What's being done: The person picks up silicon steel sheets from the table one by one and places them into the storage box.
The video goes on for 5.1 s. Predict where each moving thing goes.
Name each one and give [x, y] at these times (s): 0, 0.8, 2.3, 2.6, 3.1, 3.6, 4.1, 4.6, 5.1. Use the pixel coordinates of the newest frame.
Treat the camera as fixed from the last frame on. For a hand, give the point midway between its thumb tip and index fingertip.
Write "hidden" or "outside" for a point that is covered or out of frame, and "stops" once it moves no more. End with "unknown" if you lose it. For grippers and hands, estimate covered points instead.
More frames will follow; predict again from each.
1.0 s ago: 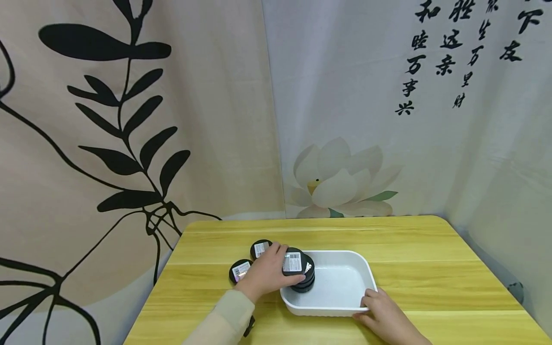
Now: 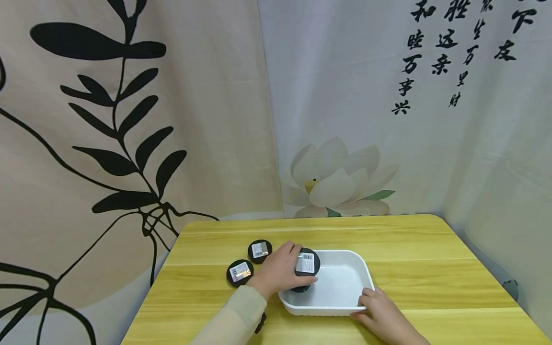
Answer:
round black steel sheet with label: [307, 263] [317, 264] [325, 263] [328, 263] [329, 263] [333, 265] [338, 269] [340, 270] [342, 272]
left hand: [303, 262] [314, 264] [324, 264] [326, 265] [327, 264] [331, 266] [335, 270] [338, 272] [339, 274]

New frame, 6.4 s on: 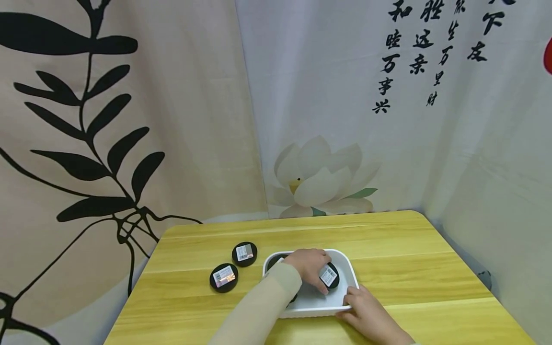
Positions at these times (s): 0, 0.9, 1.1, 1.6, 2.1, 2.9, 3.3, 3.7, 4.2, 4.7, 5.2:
left hand: [323, 278] [322, 282] [322, 282] [321, 284] [325, 280] [332, 268] [329, 264] [327, 260] [313, 261] [298, 260] [290, 260]

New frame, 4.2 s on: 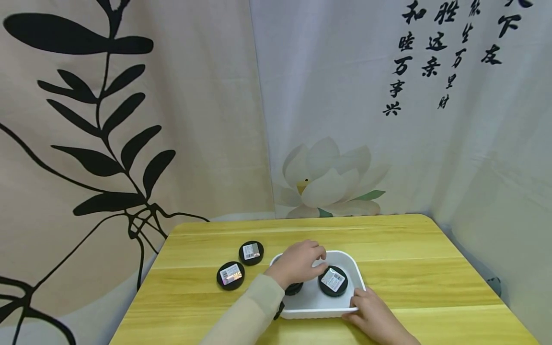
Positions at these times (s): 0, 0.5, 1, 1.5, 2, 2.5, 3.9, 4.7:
left hand: [320, 262] [305, 260] [297, 260] [289, 263] [279, 261] [267, 264] [242, 274] [233, 271]

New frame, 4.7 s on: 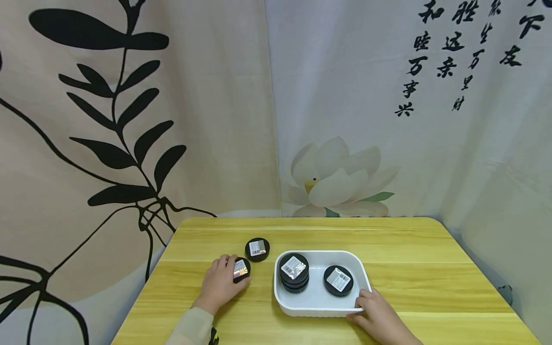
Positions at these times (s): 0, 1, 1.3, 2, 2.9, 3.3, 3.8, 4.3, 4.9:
round black steel sheet with label: [240, 269] [239, 270] [239, 270] [239, 270] [240, 269] [242, 269] [243, 268] [246, 264] [249, 260]

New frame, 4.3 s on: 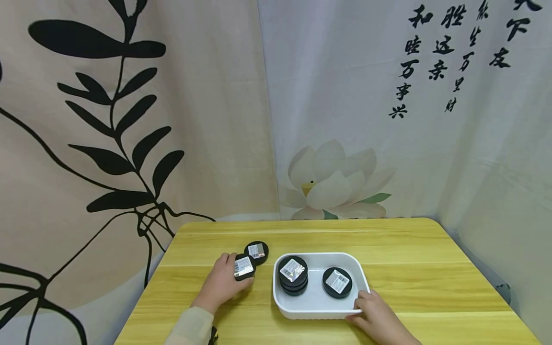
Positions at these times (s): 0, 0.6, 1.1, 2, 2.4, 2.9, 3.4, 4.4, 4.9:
round black steel sheet with label: [244, 266] [247, 263] [251, 259] [257, 254] [262, 250] [268, 249] [276, 249] [290, 248] [295, 250]
left hand: [240, 266] [243, 263] [247, 259] [253, 253] [258, 251] [265, 249] [272, 248] [287, 247] [292, 249]

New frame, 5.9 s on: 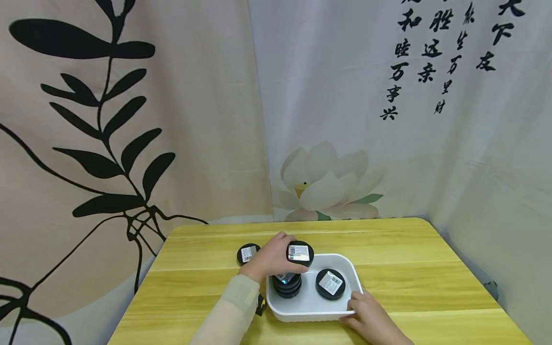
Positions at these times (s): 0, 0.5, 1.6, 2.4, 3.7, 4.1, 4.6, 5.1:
round black steel sheet with label: [300, 254] [306, 254] [319, 263] [328, 267] [333, 278] stops
left hand: [298, 253] [303, 255] [315, 264] [325, 270] [330, 279] stops

